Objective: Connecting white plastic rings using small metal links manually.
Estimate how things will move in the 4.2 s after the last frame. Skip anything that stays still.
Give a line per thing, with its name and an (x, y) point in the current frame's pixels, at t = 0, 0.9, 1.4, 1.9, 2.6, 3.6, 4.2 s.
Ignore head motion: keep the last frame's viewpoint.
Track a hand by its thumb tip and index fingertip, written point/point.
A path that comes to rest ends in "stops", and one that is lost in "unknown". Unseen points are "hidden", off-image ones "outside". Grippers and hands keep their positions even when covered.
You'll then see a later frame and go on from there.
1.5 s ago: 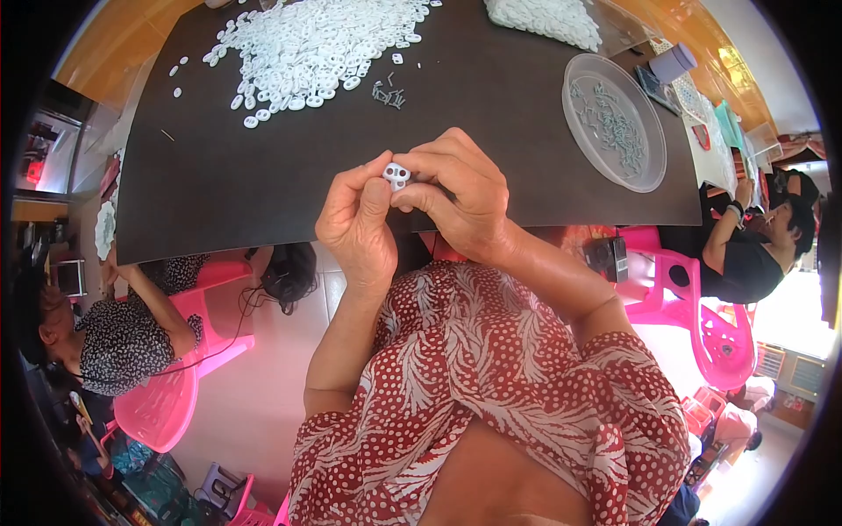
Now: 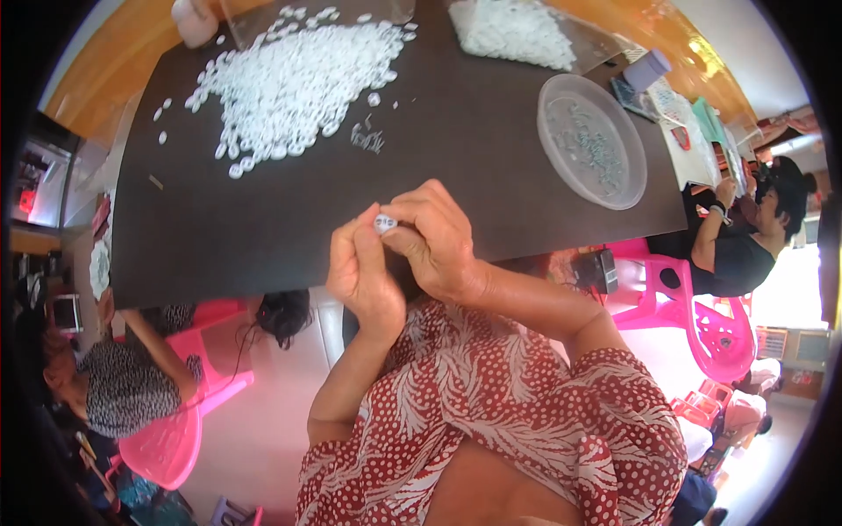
white plastic ring insert: (374, 99) (374, 99) (374, 99) (374, 99) hidden (385, 191) (396, 215)
left hand: (364, 229)/(373, 211) (329, 139)/(334, 131) (329, 133)/(336, 126) (351, 103)/(361, 95) (376, 102)/(378, 99) (389, 192)/(383, 179) (406, 216)/(399, 210)
right hand: (391, 226)/(392, 212) (471, 27)/(463, 19) (373, 121)/(372, 117) (411, 117)/(412, 114) (439, 132)/(435, 124) (416, 196)/(411, 187) (413, 206)/(411, 198)

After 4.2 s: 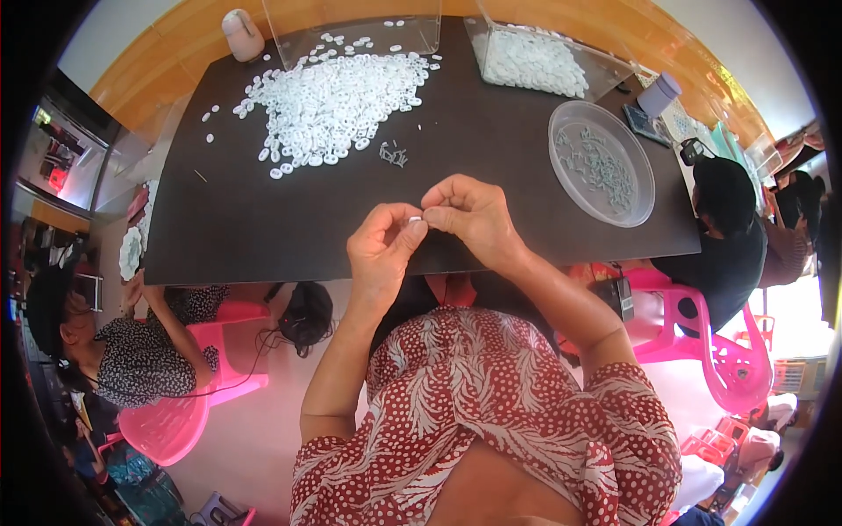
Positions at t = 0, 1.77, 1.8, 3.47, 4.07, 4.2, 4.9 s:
white plastic ring insert: (414, 220) (412, 225) (412, 225) (389, 210) (395, 214) (394, 213) (402, 208)
white oval plastic ring: hidden hidden hidden hidden hidden (425, 107) (427, 201)
small metal link: hidden (420, 228) (420, 228) (399, 208) (403, 212) stops
right hand: (430, 213)/(429, 207) (432, 226)/(430, 226) (432, 227)/(429, 226) (442, 134)/(438, 132) (420, 105)/(425, 101) (426, 111)/(434, 106) (433, 206)/(434, 195)

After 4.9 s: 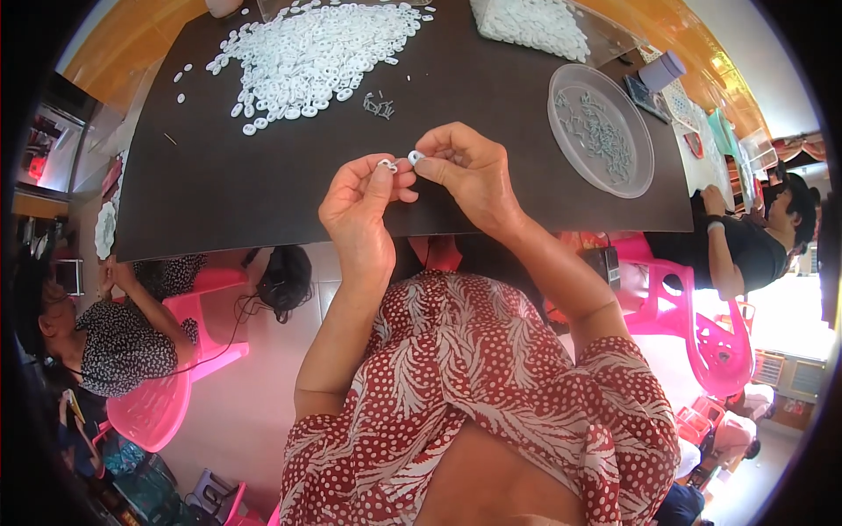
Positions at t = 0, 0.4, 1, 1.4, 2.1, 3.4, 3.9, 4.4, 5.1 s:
white plastic ring insert: (387, 164) (396, 170) (399, 177) (398, 179) (401, 180) (400, 170) (409, 180) (404, 189) (397, 194)
white oval plastic ring: (416, 156) (425, 159) (416, 163) (412, 168) (408, 174) (409, 174) (409, 172) (403, 182) (396, 187)
left hand: (382, 162)/(388, 157) (391, 169)/(397, 161) (400, 181)/(398, 168) (401, 182)/(399, 171) (404, 183)/(400, 167) (395, 171)/(396, 160) (397, 177)/(400, 159) (386, 187)/(391, 171) (378, 195)/(382, 180)
right hand: (422, 162)/(424, 151) (434, 162)/(425, 150) (425, 164)/(417, 157) (421, 169)/(415, 161) (422, 178)/(415, 167) (415, 190)/(410, 163) (419, 188)/(419, 165) (408, 198)/(412, 168) (400, 204)/(406, 171)

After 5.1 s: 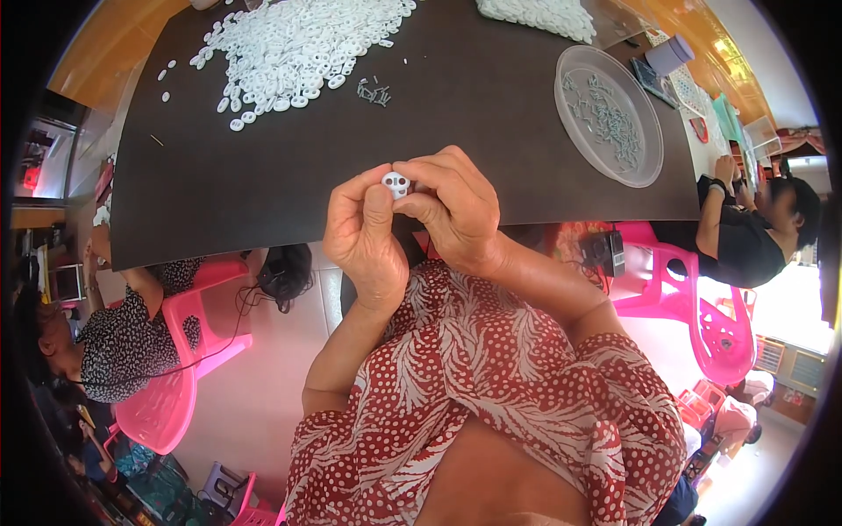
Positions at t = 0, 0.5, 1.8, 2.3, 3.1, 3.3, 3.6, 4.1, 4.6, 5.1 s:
left hand: (375, 191)/(380, 173) (373, 197)/(379, 184) (334, 114)/(334, 102) (338, 102)/(343, 90) (340, 105)/(340, 100) (339, 105)/(339, 100) (333, 102)/(332, 94) (341, 73)/(341, 73) (342, 76)/(336, 77) (343, 67)/(337, 70)
right hand: (399, 199)/(405, 164) (395, 199)/(403, 173) outside (435, 26)/(424, 20) (376, 81)/(378, 77) (375, 78)/(379, 78) (402, 72)/(406, 70) (426, 97)/(424, 90) (442, 111)/(440, 106) (453, 113)/(451, 107)

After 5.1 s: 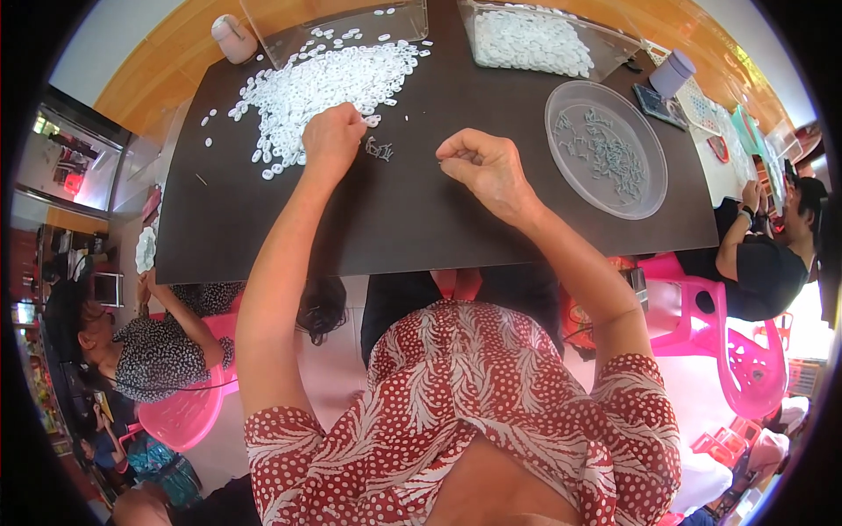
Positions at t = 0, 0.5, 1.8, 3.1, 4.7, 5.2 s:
white plastic ring insert: hidden (385, 173) (388, 209) (385, 220) (337, 201) (348, 203)
small metal link: (439, 162) (406, 178) (393, 207) hidden (343, 196) (353, 197)
white oval plastic ring: hidden (342, 150) (342, 150) (342, 150) (343, 159) (374, 199)
left hand: (358, 125)/(353, 127) (381, 172)/(384, 173) (386, 207)/(386, 192) (386, 220)/(388, 218) (332, 201)/(337, 199) (342, 204)/(349, 201)
right hand: (447, 165)/(446, 159) (415, 177)/(413, 172) (403, 206)/(396, 200) (395, 219)/(394, 210) (351, 161)/(345, 153) (371, 185)/(376, 196)

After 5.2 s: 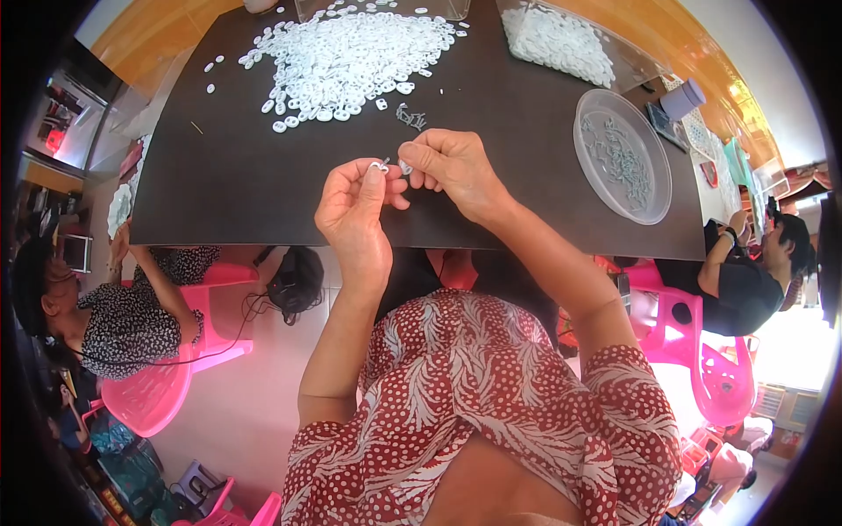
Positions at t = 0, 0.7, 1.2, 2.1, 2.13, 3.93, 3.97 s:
white plastic ring insert: (379, 166) (412, 169) (420, 175) hidden hidden (425, 197) (425, 198)
small metal link: (385, 160) (418, 163) (426, 171) hidden hidden hidden hidden
white oval plastic ring: (405, 167) (442, 170) (439, 163) (430, 167) (431, 168) (428, 186) (426, 187)
left hand: (373, 166)/(379, 164) (406, 168)/(413, 167) (412, 174)/(416, 172) unknown
right hand: (404, 151)/(405, 165) (442, 156)/(433, 163) (449, 163)/(437, 161) (441, 166)/(437, 160) (440, 166)/(436, 160) (432, 204)/(433, 183) (431, 206)/(433, 184)

